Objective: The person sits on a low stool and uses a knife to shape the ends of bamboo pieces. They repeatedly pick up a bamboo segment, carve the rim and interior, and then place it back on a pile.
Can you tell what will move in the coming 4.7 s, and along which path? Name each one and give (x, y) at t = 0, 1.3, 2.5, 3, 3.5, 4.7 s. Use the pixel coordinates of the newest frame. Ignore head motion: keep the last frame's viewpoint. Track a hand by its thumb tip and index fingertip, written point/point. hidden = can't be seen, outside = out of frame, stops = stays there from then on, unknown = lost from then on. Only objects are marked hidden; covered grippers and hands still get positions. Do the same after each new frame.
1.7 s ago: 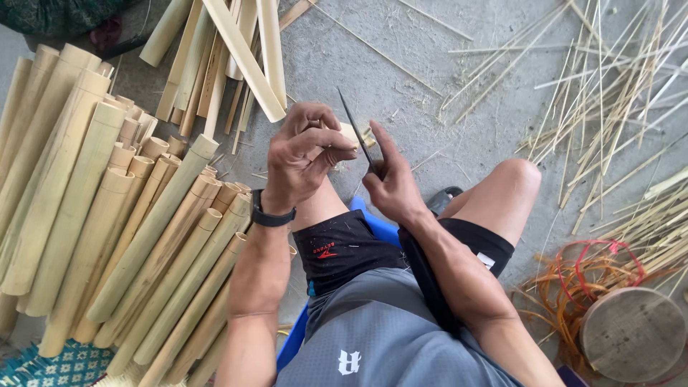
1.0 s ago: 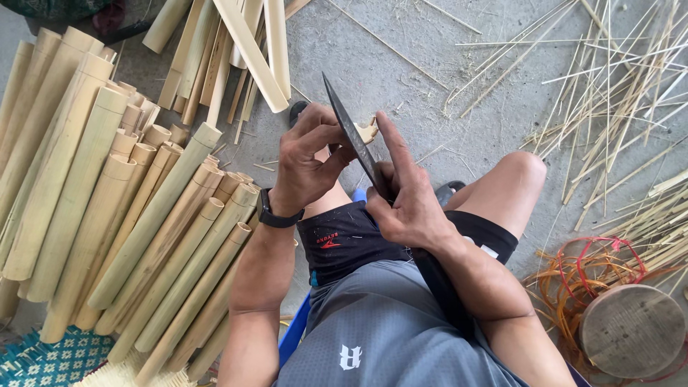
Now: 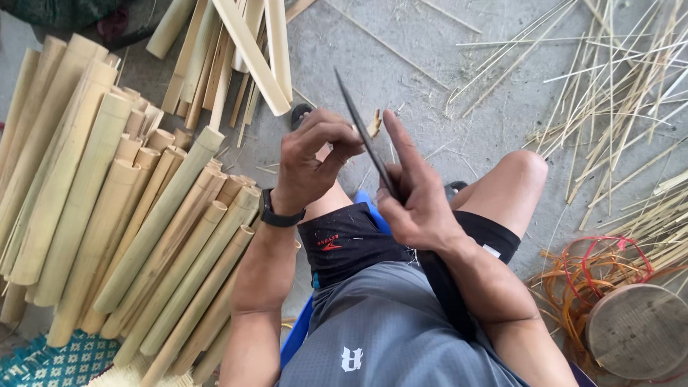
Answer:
long dark knife: (387, 181) (384, 177) (385, 179) (383, 174) (383, 157) (382, 170)
curved split bamboo piece: (369, 127) (375, 123) (378, 118) (376, 117) (372, 95) (372, 104)
left hand: (357, 145)/(356, 135) (366, 145)/(365, 132) (369, 143)/(364, 133) (368, 141)/(369, 124) (356, 119)/(355, 111) (361, 133)/(360, 117)
right hand: (387, 192)/(396, 114) (388, 193)/(405, 110) (388, 192)/(409, 109) (384, 188)/(403, 106) (379, 164)/(402, 78) (382, 184)/(401, 101)

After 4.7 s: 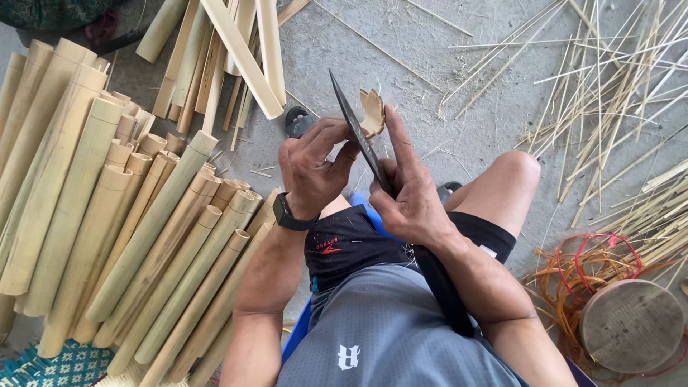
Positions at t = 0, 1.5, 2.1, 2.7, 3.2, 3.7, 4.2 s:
long dark knife: (381, 177) (540, 192) (473, 178) (408, 182) (432, 128) (443, 151) (464, 240)
curved split bamboo piece: (371, 114) (348, 45) hidden hidden hidden hidden hidden
hollow greenish bamboo tube: (152, 226) (152, 226) (152, 226) (152, 226) (147, 262) (113, 181) (294, 97)
left hand: (360, 142)/(359, 127) (342, 73)/(339, 74) (327, 241)/(322, 234) (256, 210)/(240, 198) (218, 181)/(192, 162) (187, 135)/(144, 104) (340, 109)/(286, 41)
right hand: (381, 191)/(399, 111) (522, 187)/(541, 121) (461, 168)/(457, 121) (392, 174)/(388, 138) (427, 113)/(412, 109) (446, 140)/(444, 151) (450, 223)/(453, 181)

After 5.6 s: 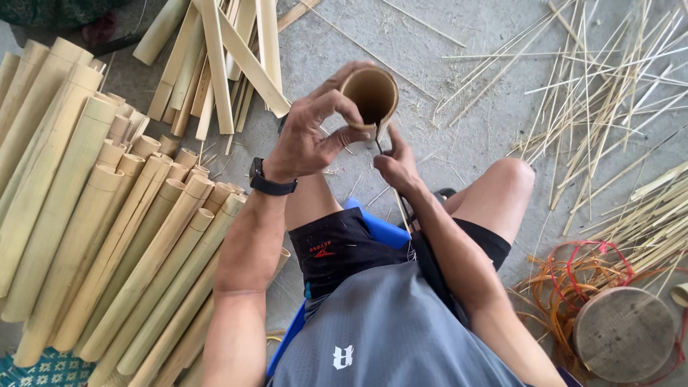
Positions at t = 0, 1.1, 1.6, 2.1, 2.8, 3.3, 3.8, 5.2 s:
long dark knife: (389, 172) (414, 217) (401, 189) (398, 196) (393, 197) (397, 196) (393, 186) (383, 193)
hollow greenish bamboo tube: (369, 104) (337, 101) (378, 124) (378, 125) (372, 128) (374, 125) (359, 120) (357, 127)
left hand: (371, 140)/(360, 123) (332, 101)/(323, 89) (379, 158)/(375, 141) (378, 153)/(374, 145) (376, 158)/(371, 143) (375, 158)/(370, 148) (364, 151)/(359, 140) (364, 158)/(357, 146)
right hand: (379, 160)/(390, 113) (397, 214)/(390, 162) (390, 189)/(419, 106) (392, 198)/(424, 112) (388, 198)/(413, 117) (390, 201)/(414, 112) (381, 192)/(393, 112) (379, 196)/(395, 119)

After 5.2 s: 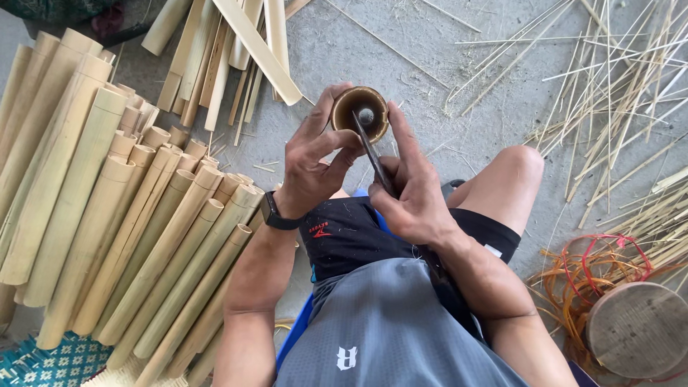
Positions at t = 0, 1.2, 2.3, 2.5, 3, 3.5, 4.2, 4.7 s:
long dark knife: (387, 185) (383, 180) (381, 181) (380, 179) (390, 173) (395, 178) (379, 173) (387, 175)
left hand: (368, 148)/(360, 135) (367, 140)/(361, 127) (361, 145)/(355, 130) (362, 143)/(355, 131) (362, 133)/(354, 124) (366, 152)/(362, 142) (359, 139)/(353, 122) (365, 136)/(355, 126)
right hand: (384, 188)/(401, 107) (380, 179)/(403, 94) (376, 178)/(398, 95) (375, 182)/(395, 91) (381, 172)/(394, 85) (383, 175)/(384, 114) (374, 173)/(394, 90) (372, 165)/(380, 95)

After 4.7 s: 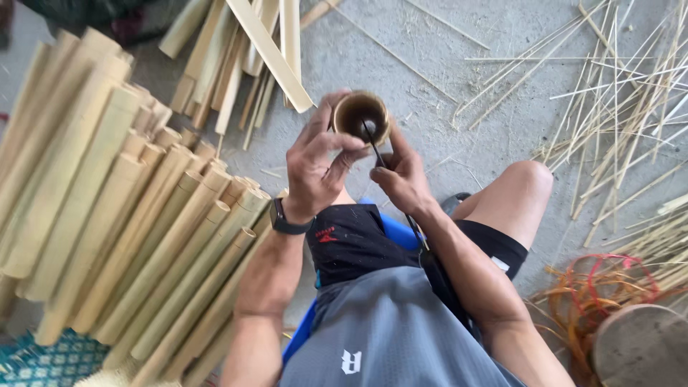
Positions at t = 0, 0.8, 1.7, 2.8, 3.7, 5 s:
long dark knife: (392, 188) (387, 195) (390, 186) (393, 209) (386, 187) (397, 209)
hollow greenish bamboo tube: (361, 120) (366, 127) (361, 118) (367, 139) (365, 122) (370, 135)
left hand: (372, 150)/(363, 140) (371, 157)/(366, 144) (366, 152)/(356, 139) (373, 165)/(361, 156) (372, 152)/(366, 140) (374, 164)/(365, 157)
right hand: (378, 178)/(388, 111) (383, 195)/(410, 114) (381, 189)/(397, 109) (381, 203)/(404, 109) (381, 191)/(406, 105) (383, 210)/(407, 113)

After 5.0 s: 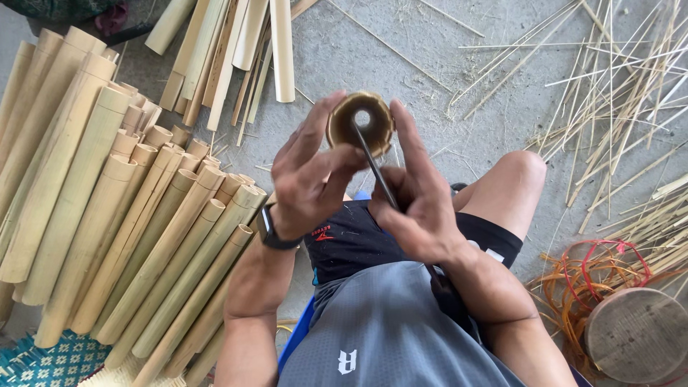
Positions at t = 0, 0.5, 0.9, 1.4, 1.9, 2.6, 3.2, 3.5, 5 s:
long dark knife: (391, 199) (391, 176) (384, 185) (386, 179) (386, 185) (397, 198) (390, 183) (383, 186) (401, 201)
hollow greenish bamboo tube: (361, 124) (358, 112) (361, 114) (354, 108) (362, 118) (367, 130) (364, 114) (361, 117) (369, 131)
left hand: (367, 154)/(357, 147) (362, 143)/(355, 131) (364, 146)/(359, 133) (362, 145)/(351, 130) (368, 149)/(360, 134) (374, 153)/(366, 143) (368, 149)/(359, 135) (367, 148)/(363, 133) (376, 153)/(368, 144)
right hand: (377, 200)/(399, 100) (383, 179)/(396, 105) (381, 185)/(401, 102) (371, 170)/(384, 96) (382, 187)/(404, 103) (382, 196)/(406, 104) (384, 186)/(405, 104) (380, 187)/(404, 104) (383, 193)/(403, 103)

